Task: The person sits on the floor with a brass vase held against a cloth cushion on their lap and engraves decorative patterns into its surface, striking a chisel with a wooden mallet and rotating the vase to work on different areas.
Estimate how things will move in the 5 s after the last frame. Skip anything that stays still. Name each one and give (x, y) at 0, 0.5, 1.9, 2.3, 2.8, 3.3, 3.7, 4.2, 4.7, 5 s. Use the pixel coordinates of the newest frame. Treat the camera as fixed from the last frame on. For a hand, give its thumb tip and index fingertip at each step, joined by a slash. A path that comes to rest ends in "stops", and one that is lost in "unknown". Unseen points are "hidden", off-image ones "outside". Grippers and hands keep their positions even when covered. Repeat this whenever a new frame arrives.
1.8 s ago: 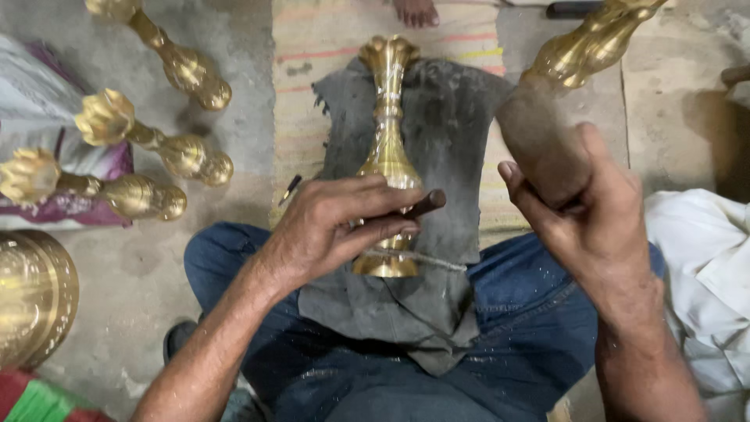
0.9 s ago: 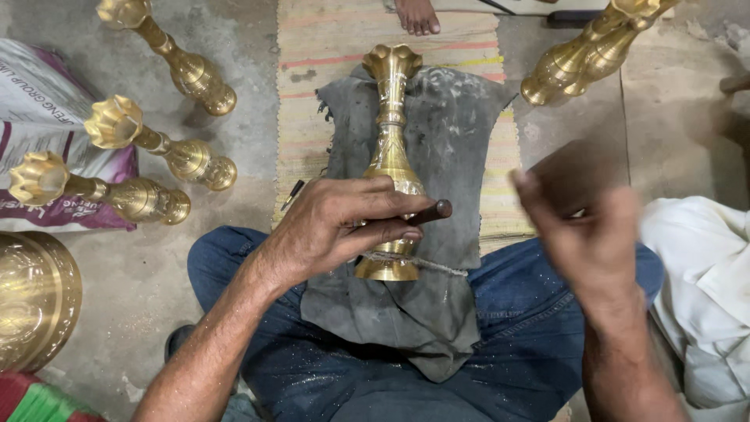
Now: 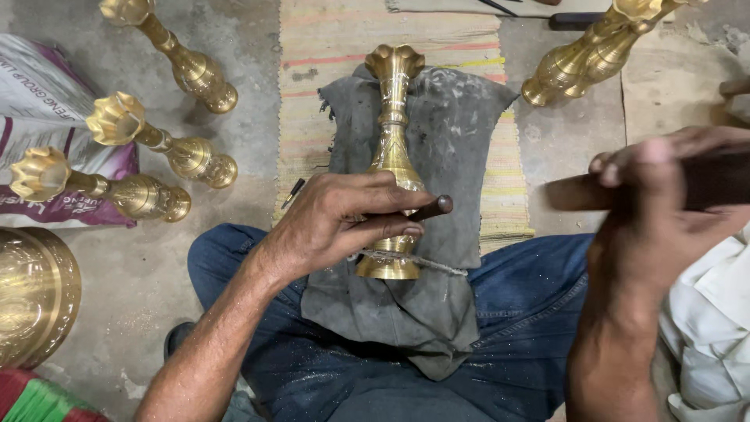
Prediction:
wooden mallet stick: (662, 185) (653, 186) (418, 157) (423, 157) (450, 146) (483, 127) (505, 140) (499, 108) (488, 124) (480, 110)
dark metal chisel: (423, 211) (422, 213) (294, 205) (358, 207) (367, 207) (370, 205) (368, 212) (377, 190) (381, 190) (385, 186)
left hand: (408, 234)/(431, 198) (406, 237)/(428, 198) (308, 208)/(300, 184) (374, 222)/(357, 191) (384, 220)/(364, 198) (383, 216)/(359, 191) (376, 209)/(368, 200) (389, 211)/(373, 182) (391, 211)/(372, 179) (396, 210)/(378, 179)
right hand: (623, 155)/(665, 151) (629, 155)/(659, 144) (386, 216)/(401, 115) (405, 205)/(410, 126) (451, 169)/(446, 114) (489, 139)/(494, 103) (497, 131)/(500, 108) (479, 119)/(508, 77) (487, 132)/(504, 100) (485, 141)/(503, 108)

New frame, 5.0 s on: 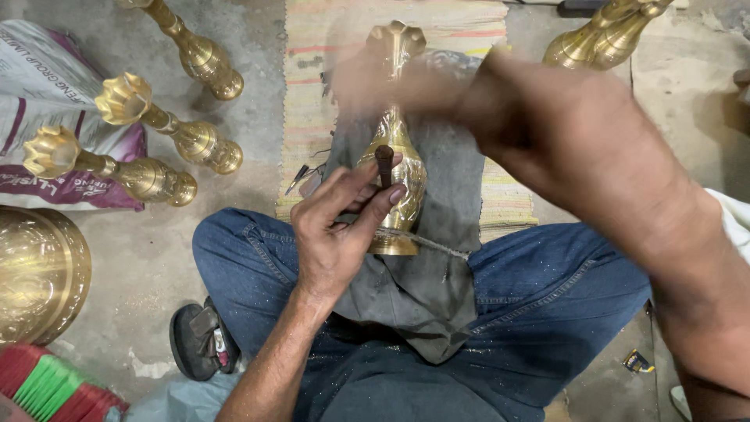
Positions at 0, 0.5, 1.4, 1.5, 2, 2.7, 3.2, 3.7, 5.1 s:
wooden mallet stick: (480, 94) (473, 108) (489, 124) (492, 91) (494, 78) (468, 147) (414, 162) (412, 152) (459, 111)
dark metal chisel: (386, 171) (389, 171) (390, 177) (391, 174) (394, 178) (366, 204) (334, 188) (349, 195) (362, 167)
engraved brass vase: (394, 143) (394, 143) (394, 143) (394, 143) (394, 143) (394, 143) (387, 158) (385, 161) (392, 146)
left hand: (396, 196)/(378, 164) (398, 196)/(381, 168) (398, 201)/(386, 169) (397, 199)/(382, 167) (393, 203)/(385, 172) (370, 215)/(368, 193) (329, 197)/(335, 185) (346, 206)/(339, 189) (379, 188)/(355, 156)
right hand: (485, 125)/(503, 91) (470, 118)/(493, 84) (504, 122)/(508, 94) (502, 111)/(519, 79) (490, 138)/(507, 92) (466, 144)/(466, 125) (387, 200)/(413, 119) (400, 204)/(403, 104) (458, 136)/(451, 78)

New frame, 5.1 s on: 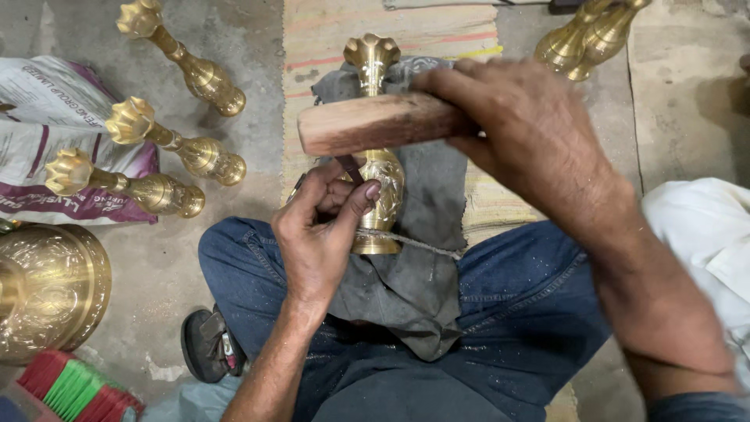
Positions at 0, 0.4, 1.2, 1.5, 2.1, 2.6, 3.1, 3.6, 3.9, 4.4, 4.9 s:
wooden mallet stick: (439, 115) (428, 79) (451, 79) (439, 86) (485, 115) (480, 120) (452, 99) (466, 118) (479, 119) (479, 125) (460, 106)
dark metal chisel: (354, 173) (355, 177) (360, 175) (363, 176) (367, 183) (370, 181) (375, 179) (364, 188) (367, 190) (369, 189) (374, 182)
left hand: (370, 192)/(346, 163) (372, 193)/(352, 165) (374, 195)/(355, 161) (376, 195)/(353, 168) (380, 198)/(361, 170) (381, 201)/(362, 171) (386, 204)/(368, 172) (378, 205)/(355, 181) (380, 204)/(358, 175) (381, 201)/(362, 174) (383, 207)/(370, 173)
right hand: (441, 139)/(428, 84) (437, 109)/(446, 66) (460, 105)/(475, 59) (462, 123)/(479, 91) (459, 99)/(472, 79) (468, 124)/(486, 92) (467, 141)/(484, 99) (469, 123)/(478, 90) (476, 123)/(486, 98) (469, 130)/(485, 97) (464, 108)/(491, 84)

